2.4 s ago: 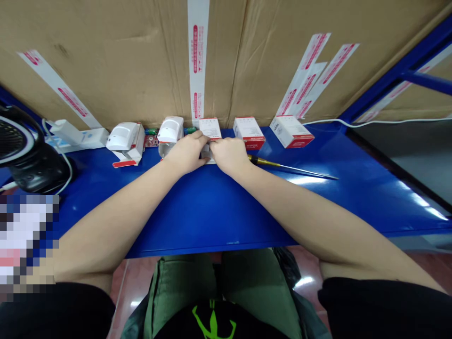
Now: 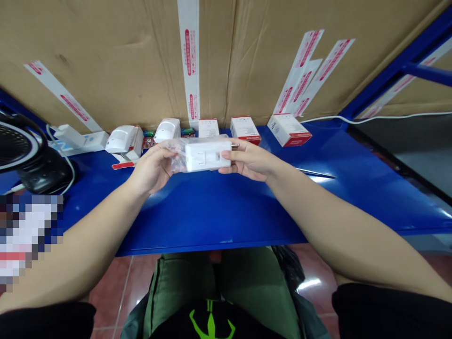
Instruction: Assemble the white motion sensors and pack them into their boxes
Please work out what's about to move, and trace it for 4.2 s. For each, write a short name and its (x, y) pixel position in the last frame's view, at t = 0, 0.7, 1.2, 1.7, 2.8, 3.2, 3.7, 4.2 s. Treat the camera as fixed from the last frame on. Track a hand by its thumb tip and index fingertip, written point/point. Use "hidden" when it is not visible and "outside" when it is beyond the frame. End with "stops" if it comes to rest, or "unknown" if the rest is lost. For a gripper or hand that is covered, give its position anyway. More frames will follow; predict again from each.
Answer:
white motion sensor: (208, 154) (214, 163) (191, 188) stops
clear plastic bag: (177, 155) (163, 140) (185, 145) (213, 140) hidden hidden hidden hidden
left hand: (179, 154)/(182, 150) (162, 138)/(148, 145) (182, 155)/(172, 159) (186, 159)/(192, 146) (203, 146)/(207, 146) (197, 149)/(208, 144) (198, 148)/(210, 143) (201, 149)/(211, 141)
right hand: (216, 156)/(212, 145) (215, 172)/(214, 157) (205, 204)/(193, 189) (226, 146)/(233, 150) (218, 145)/(210, 150) (208, 161)/(203, 156) (198, 165)/(203, 150) (211, 153)/(209, 157)

